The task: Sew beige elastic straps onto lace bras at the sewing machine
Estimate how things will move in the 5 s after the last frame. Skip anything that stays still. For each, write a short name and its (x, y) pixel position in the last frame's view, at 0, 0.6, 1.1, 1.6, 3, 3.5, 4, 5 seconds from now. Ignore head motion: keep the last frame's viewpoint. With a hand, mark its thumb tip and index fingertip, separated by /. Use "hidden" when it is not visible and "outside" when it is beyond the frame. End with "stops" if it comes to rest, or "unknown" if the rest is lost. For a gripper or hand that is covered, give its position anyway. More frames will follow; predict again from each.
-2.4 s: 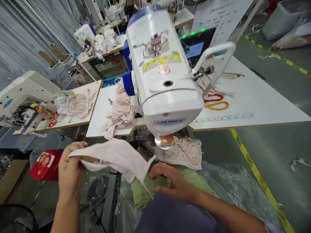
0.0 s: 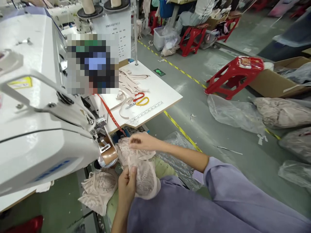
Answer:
beige lace bra: (144, 176) (134, 184) (133, 189) (125, 178) (117, 191) (117, 181) (118, 179) (119, 169)
beige elastic strap: (121, 109) (133, 129) (125, 162) (121, 152) hidden hidden hidden hidden
left hand: (134, 168)/(136, 176) (125, 169)/(125, 178) (126, 176)/(124, 186) (118, 179)/(116, 169) (107, 166)/(109, 158) (106, 165)/(108, 157) (106, 166)/(108, 157) (109, 171)/(111, 163)
right hand: (128, 146)/(129, 144) (130, 131)/(130, 135) (126, 172)/(123, 174) (114, 158)/(114, 163) unknown

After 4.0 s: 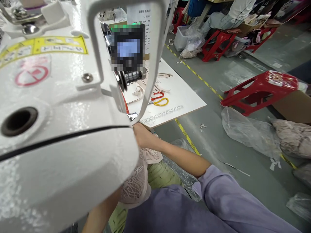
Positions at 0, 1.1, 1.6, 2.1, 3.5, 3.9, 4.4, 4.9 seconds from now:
beige lace bra: (135, 184) (135, 172) (139, 166) (139, 164) (134, 167) (136, 166) (137, 165) (148, 179)
beige elastic strap: hidden hidden hidden (125, 163) (125, 152) (123, 147) (123, 147) (136, 156)
left hand: (122, 165)/(124, 155) (124, 172)/(126, 163) (134, 171)/(125, 158) (135, 168)/(130, 153) (119, 163)/(113, 155) (126, 162)/(111, 153) (127, 162)/(110, 157) (115, 175)/(114, 169)

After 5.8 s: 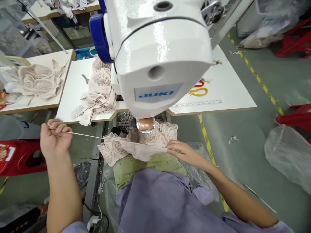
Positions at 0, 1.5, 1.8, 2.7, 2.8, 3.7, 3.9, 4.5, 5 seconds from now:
beige lace bra: (141, 150) (136, 141) (128, 144) (139, 141) (140, 141) (141, 140) (141, 141) (141, 140) (145, 138)
beige elastic strap: (90, 136) (145, 138) (144, 143) (145, 162) (149, 160) (155, 143) (156, 144) (158, 145) (161, 139)
left hand: (45, 121)/(49, 123) (142, 140)/(148, 135) (143, 143)/(144, 148) (147, 141)/(145, 142) (149, 141)/(147, 138) (151, 146)/(150, 144) (151, 146)/(150, 143) (151, 145)/(149, 140) (155, 144)/(157, 139)
right hand: (168, 150)/(166, 153) (145, 138)/(145, 138) (146, 145)/(147, 146) (153, 143)/(149, 143) (152, 142)/(147, 141) (153, 145)/(153, 145) (155, 145)/(154, 147) (155, 146)/(154, 147) (162, 143)/(162, 140)

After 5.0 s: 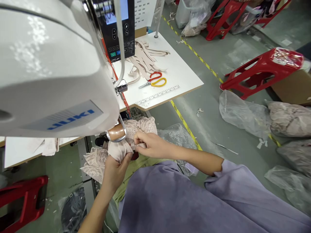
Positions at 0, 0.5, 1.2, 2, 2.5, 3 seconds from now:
beige lace bra: (120, 150) (120, 150) (119, 149) (113, 159) (105, 143) (106, 142)
beige elastic strap: (137, 144) (137, 145) (134, 144) (127, 145) (119, 135) (119, 131)
left hand: (131, 152)/(132, 145) (132, 151)/(131, 146) (128, 146)/(127, 147) (90, 189)/(98, 152) (117, 149)/(117, 137) (119, 148)/(117, 133)
right hand: (139, 148)/(137, 145) (135, 149)/(133, 148) (133, 146)/(133, 148) (126, 157)/(122, 155) (122, 130)/(128, 128) (121, 128)/(119, 128)

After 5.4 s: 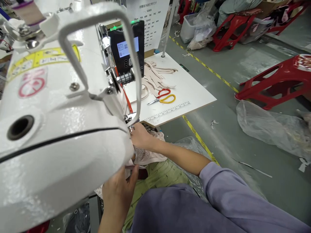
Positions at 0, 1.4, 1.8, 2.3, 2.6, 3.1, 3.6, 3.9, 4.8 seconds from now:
beige lace bra: (142, 156) hidden hidden hidden hidden (143, 167) (143, 160) (142, 167) (137, 172)
beige elastic strap: hidden hidden hidden hidden hidden (137, 169) (136, 167) (132, 173) (130, 175)
red and yellow scissors: (163, 97) (163, 97) (163, 97) (163, 97) (163, 97) (163, 97) (163, 97) (166, 105) (156, 178)

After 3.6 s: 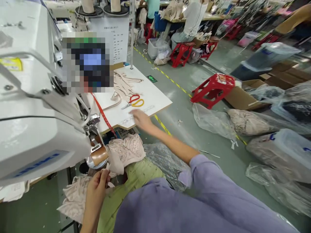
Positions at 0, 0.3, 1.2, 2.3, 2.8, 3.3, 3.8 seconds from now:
beige lace bra: (116, 162) (113, 168) (109, 174) (101, 176) (103, 178) (122, 169) (105, 190)
beige elastic strap: (108, 171) (104, 176) (101, 179) (94, 181) (96, 182) (102, 170) (109, 154)
red and yellow scissors: (135, 102) (136, 110) (125, 177) (113, 185) (121, 106) stops
left hand: (108, 170)/(109, 177) (105, 174)/(108, 182) (101, 179)/(104, 187) (95, 179)/(99, 188) (97, 179)/(103, 186) (114, 186)/(112, 171) outside/(116, 179)
right hand: (133, 120)/(128, 117) (138, 111)/(135, 109) (129, 180)/(124, 172) (123, 183)/(119, 176) (122, 146)/(119, 137) (121, 154)/(123, 157) (105, 165)/(103, 169)

